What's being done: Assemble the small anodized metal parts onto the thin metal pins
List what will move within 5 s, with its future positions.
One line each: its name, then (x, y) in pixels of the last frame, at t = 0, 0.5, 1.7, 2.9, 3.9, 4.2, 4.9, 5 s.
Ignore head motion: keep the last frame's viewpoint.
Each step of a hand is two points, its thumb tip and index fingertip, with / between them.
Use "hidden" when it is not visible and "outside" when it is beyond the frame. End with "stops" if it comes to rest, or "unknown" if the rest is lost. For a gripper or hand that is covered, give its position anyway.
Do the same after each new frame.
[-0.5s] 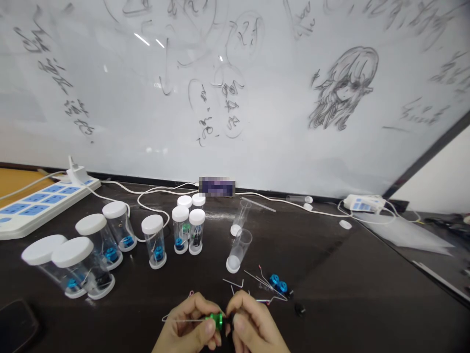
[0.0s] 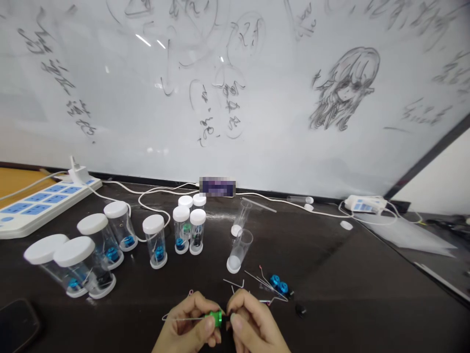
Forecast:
black round metal part: (228, 321) (231, 317) (228, 312) (230, 314) (228, 311) stops
right hand: (231, 314)/(229, 322) (233, 314)/(229, 316) (230, 318)/(227, 309) (251, 298)/(229, 300) (250, 296)/(227, 305) (250, 295)/(227, 306) (250, 294)/(226, 309) (250, 293)/(226, 302)

